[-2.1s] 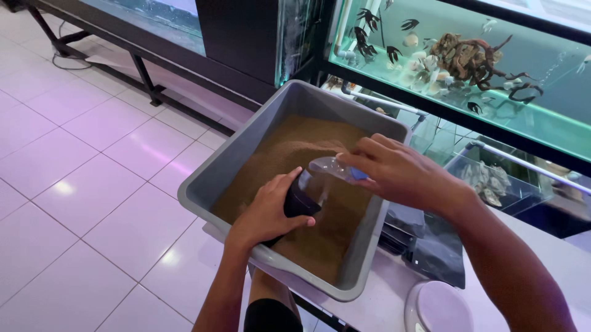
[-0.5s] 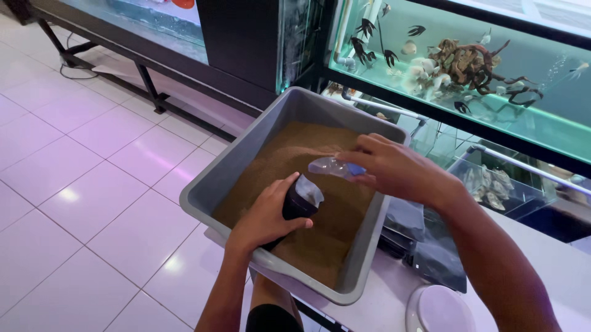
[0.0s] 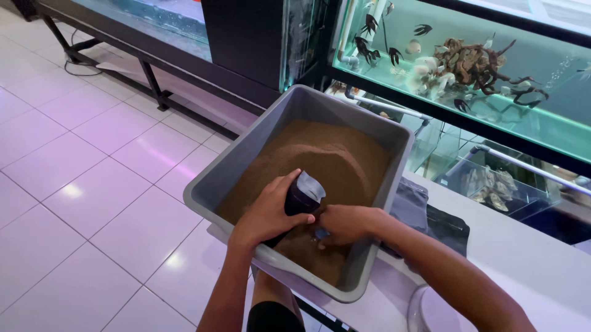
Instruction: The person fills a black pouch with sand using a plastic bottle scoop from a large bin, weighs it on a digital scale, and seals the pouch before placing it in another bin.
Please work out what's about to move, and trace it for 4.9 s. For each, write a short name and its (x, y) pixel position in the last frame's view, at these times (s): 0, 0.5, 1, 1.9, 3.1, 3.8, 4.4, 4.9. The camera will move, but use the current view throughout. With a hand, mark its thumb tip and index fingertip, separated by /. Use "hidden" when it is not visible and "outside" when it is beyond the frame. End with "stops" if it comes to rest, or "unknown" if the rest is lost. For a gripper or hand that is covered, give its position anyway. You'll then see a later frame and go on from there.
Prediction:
black stand-up pouch: (302, 198) (303, 198) (302, 200) (282, 181) (271, 177) (284, 183) (289, 187) (291, 189)
clear plastic bottle scoop with blue cap: (319, 234) (362, 173) (342, 164) (335, 149) (297, 206) (326, 208) (351, 195) (346, 193)
left hand: (316, 222)/(299, 169) (315, 223)/(299, 170) (313, 224)/(300, 171) (303, 193)/(270, 154) (285, 182)/(258, 151) (298, 198)/(278, 156) (303, 206)/(287, 159) (304, 208)/(289, 161)
right hand: (312, 248)/(324, 239) (374, 174)/(371, 169) (356, 183)/(348, 158) (347, 164)/(342, 146) (296, 213)/(300, 211) (332, 218)/(329, 209) (362, 209)/(366, 199) (360, 201)/(354, 191)

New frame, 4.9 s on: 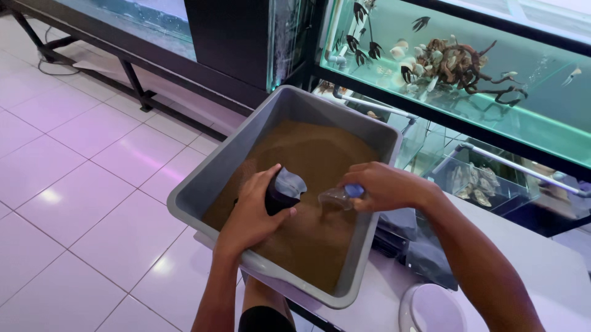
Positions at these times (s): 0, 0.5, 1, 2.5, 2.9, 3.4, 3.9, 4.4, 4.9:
clear plastic bottle scoop with blue cap: (339, 196) (334, 217) (322, 179) (329, 170) (314, 227) (341, 169) (327, 178) (334, 209) (323, 173)
left hand: (296, 212)/(280, 164) (299, 219)/(285, 166) stops
right hand: (352, 204)/(347, 194) (340, 225)/(335, 223) (338, 185)/(330, 167) (338, 181)/(336, 160) (321, 236)/(320, 230) (356, 162)/(348, 155) (334, 190)/(337, 170) (341, 216)/(336, 210) (337, 181)/(332, 158)

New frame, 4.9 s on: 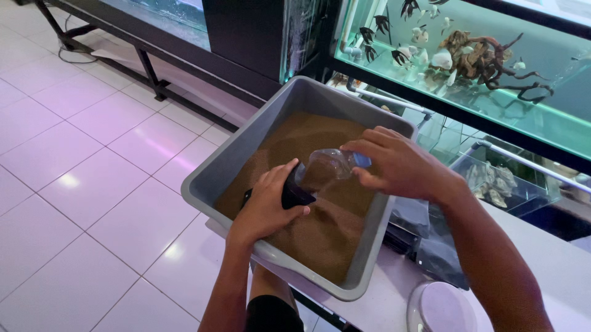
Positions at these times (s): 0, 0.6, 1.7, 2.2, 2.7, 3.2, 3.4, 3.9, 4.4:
clear plastic bottle scoop with blue cap: (336, 164) (320, 213) (345, 180) (352, 216) (340, 169) (339, 212) (334, 240) (361, 176) (347, 168)
right hand: (351, 173)/(345, 150) (327, 222)/(318, 207) (353, 185)/(353, 173) (357, 222)/(352, 218) (356, 172)/(350, 156) (350, 217)/(350, 204) (339, 253)/(336, 242) (380, 167)/(373, 167) (354, 178)/(355, 158)

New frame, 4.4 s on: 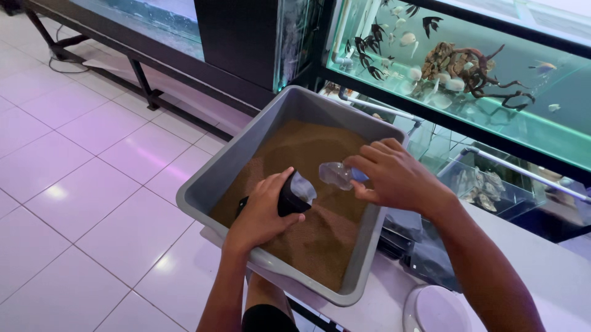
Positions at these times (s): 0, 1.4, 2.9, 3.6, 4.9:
clear plastic bottle scoop with blue cap: (341, 175) (335, 172) (337, 165) (343, 214) (327, 235)
right hand: (348, 186)/(348, 166) (346, 181)/(345, 161) (349, 176)/(348, 155) (349, 215)/(344, 211) (327, 242)/(321, 235)

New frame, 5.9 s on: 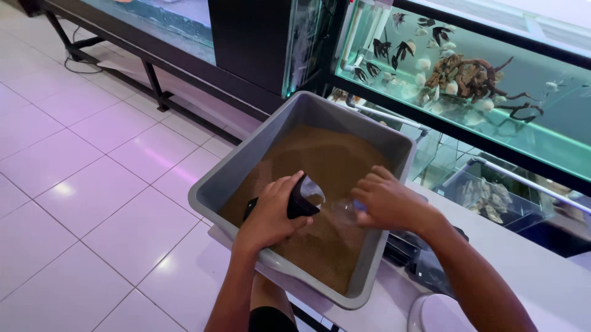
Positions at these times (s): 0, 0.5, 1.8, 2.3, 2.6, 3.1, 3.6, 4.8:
clear plastic bottle scoop with blue cap: (344, 210) (364, 208) (355, 220) (338, 183) (350, 179) (337, 233) (351, 180) hidden
left hand: (313, 224)/(303, 170) (313, 224)/(303, 171) (313, 224)/(304, 170) (313, 225)/(304, 171) (314, 226)/(304, 173) (313, 223)/(304, 171) (313, 226)/(303, 172) (314, 204)/(294, 153)
right hand: (352, 215)/(354, 201) (368, 206)/(363, 207) (359, 222)/(352, 218) (357, 193)/(352, 171) (363, 188)/(365, 169) (342, 242)/(342, 234) (371, 184)/(364, 169) (317, 195)/(315, 192)

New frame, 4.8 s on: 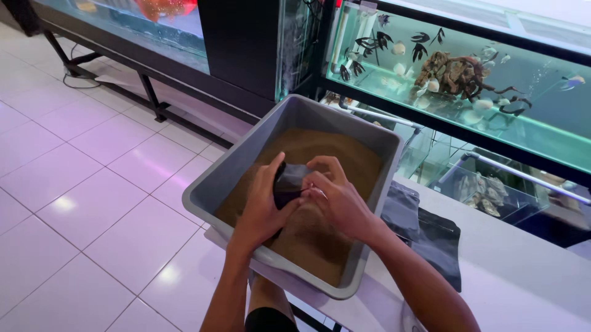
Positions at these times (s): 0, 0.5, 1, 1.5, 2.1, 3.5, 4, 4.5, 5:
black stand-up pouch: (289, 187) (356, 181) (463, 234) (494, 297) outside outside (459, 309) (450, 307) (450, 307)
left hand: (303, 201)/(281, 152) (378, 201)/(324, 137) (491, 272)/(440, 180) outside/(476, 244) outside/(554, 306) (496, 327)/(525, 314) (426, 303)/(442, 291) (405, 288)/(412, 276) (397, 282)/(400, 274)
right hand: (306, 192)/(303, 189) (384, 181)/(389, 151) (483, 251)/(493, 254) (517, 306)/(524, 305) outside outside (468, 331)/(471, 328) outside/(492, 323) outside/(485, 325)

